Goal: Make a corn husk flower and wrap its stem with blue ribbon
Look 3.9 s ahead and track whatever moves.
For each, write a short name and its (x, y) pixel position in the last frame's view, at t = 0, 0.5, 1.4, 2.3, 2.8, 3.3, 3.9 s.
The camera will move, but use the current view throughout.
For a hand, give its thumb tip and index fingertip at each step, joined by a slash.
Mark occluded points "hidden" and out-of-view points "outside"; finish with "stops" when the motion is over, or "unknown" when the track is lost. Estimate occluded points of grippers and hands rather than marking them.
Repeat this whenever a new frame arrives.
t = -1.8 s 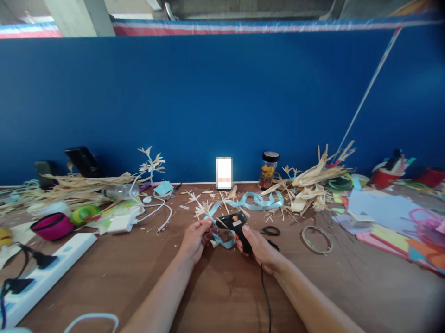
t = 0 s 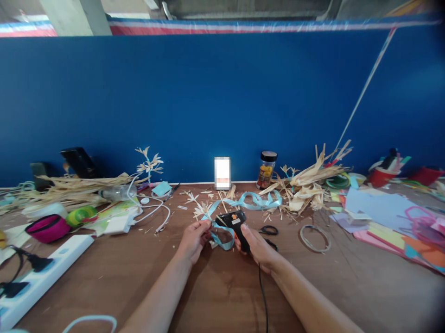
black hot glue gun: (236, 225) (235, 225) (265, 220) (318, 230) (321, 239) stops
corn husk flower on a wire stem: (201, 211) (201, 211) (198, 211) (200, 211) (202, 210) (210, 214) (218, 219)
left hand: (211, 222)/(211, 224) (210, 221)/(209, 222) (208, 221)/(208, 221) (210, 222)/(209, 222) (213, 223)/(213, 223) (217, 227)/(218, 229) (223, 233)/(223, 235)
right hand: (244, 224)/(236, 239) (243, 225)/(236, 240) (269, 225)/(274, 220) (323, 237)/(329, 232) (275, 271)/(262, 254) (225, 226)/(224, 232) (226, 237)/(225, 239)

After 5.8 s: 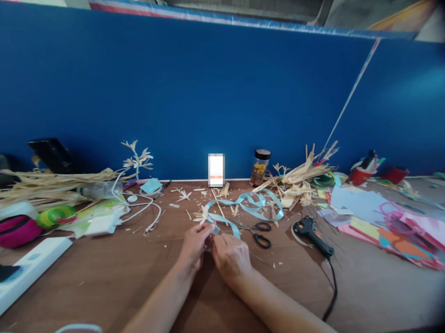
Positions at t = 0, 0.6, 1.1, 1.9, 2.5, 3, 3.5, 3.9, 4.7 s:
corn husk flower on a wire stem: (201, 217) (204, 216) (196, 213) (208, 215) (209, 217) (209, 216) (211, 218) (215, 214) (215, 216)
light blue ribbon: (221, 220) (223, 221) (210, 234) (217, 238) (218, 239) (219, 239) (219, 239) stops
left hand: (217, 224)/(215, 228) (218, 226)/(215, 228) (213, 223)/(211, 224) (221, 228)/(219, 222) (223, 230)/(220, 224) (222, 231)/(223, 231) (221, 230)/(222, 234) (222, 234)/(222, 234) (222, 234)/(222, 237)
right hand: (216, 242)/(216, 246) (214, 245)/(212, 247) (217, 247)/(216, 243) (223, 230)/(222, 232) (226, 229)/(223, 234) (225, 227)/(224, 233) (224, 229)/(225, 235) (226, 233)/(225, 238) (225, 236)/(227, 244)

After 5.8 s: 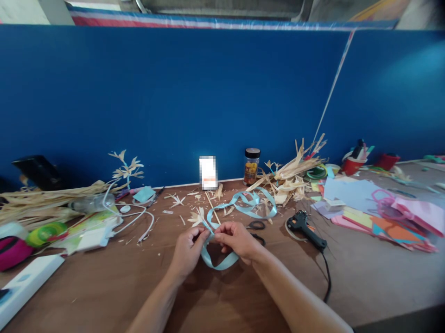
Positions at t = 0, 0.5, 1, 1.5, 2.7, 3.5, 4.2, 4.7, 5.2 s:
corn husk flower on a wire stem: (197, 218) (204, 217) (209, 219) (210, 222) (214, 214) (226, 203) (242, 195) (254, 193) (241, 196)
light blue ribbon: (207, 240) (210, 243) (213, 245) (214, 247) (217, 246) (212, 240) (212, 241) (215, 244) (212, 223)
left hand: (210, 232)/(212, 234) (214, 236)/(215, 241) (217, 238)/(220, 244) (218, 239)/(220, 244) (204, 253)/(205, 258) (184, 251)/(182, 249) (182, 274)/(173, 284) (180, 273)/(179, 305) (190, 204)/(184, 206)
right hand: (214, 236)/(216, 237) (214, 233)/(215, 229) (216, 232)/(217, 234) (216, 236)/(217, 234) (219, 231)/(220, 232) (231, 219)/(229, 219) (243, 206)/(242, 207) (251, 200)/(253, 203) (243, 208)/(243, 207)

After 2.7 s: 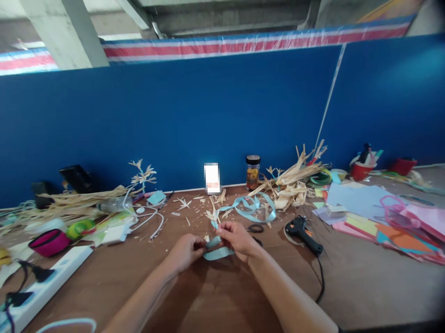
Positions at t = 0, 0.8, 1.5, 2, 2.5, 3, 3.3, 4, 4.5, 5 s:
corn husk flower on a wire stem: (213, 216) (223, 205) (239, 199) (251, 197) (238, 199) (238, 201) (236, 202) (237, 202) (234, 205) (224, 204)
light blue ribbon: (216, 244) (211, 238) (210, 239) (213, 242) (212, 224) (194, 224) (193, 223) (195, 223) stops
left hand: (204, 250)/(206, 256) (187, 248)/(186, 246) (184, 265)/(176, 274) (182, 264)/(181, 291) (194, 207)/(189, 209) (238, 225)/(234, 227) (236, 222)/(235, 223) (234, 221)/(235, 222) (234, 222)/(235, 222) (228, 224)/(226, 227)
right hand: (216, 230)/(219, 232) (227, 220)/(226, 220) (239, 209)/(240, 210) (248, 204)/(251, 206) (239, 210)/(240, 210) (236, 211)/(238, 214) (234, 213)/(236, 215) (234, 214)/(235, 216) (233, 215)/(233, 218) (231, 214)/(228, 216)

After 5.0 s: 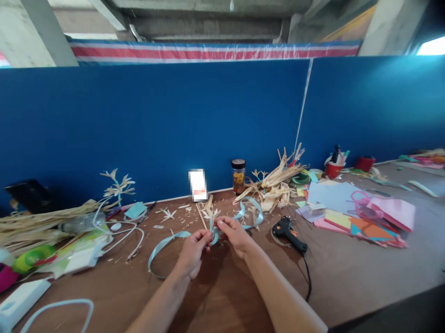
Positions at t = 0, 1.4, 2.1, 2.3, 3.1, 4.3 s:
corn husk flower on a wire stem: (211, 213) (206, 220) (208, 221) (209, 221) (205, 219) (210, 220)
light blue ribbon: (181, 235) (179, 233) (210, 243) (215, 238) (213, 245) (216, 234)
left hand: (215, 233)/(213, 237) (208, 236)/(208, 239) stops
right hand: (218, 222)/(215, 224) (209, 230)/(209, 229) (213, 233)/(216, 238) (218, 232)/(219, 232) (210, 229)/(215, 213) (219, 218)/(222, 222)

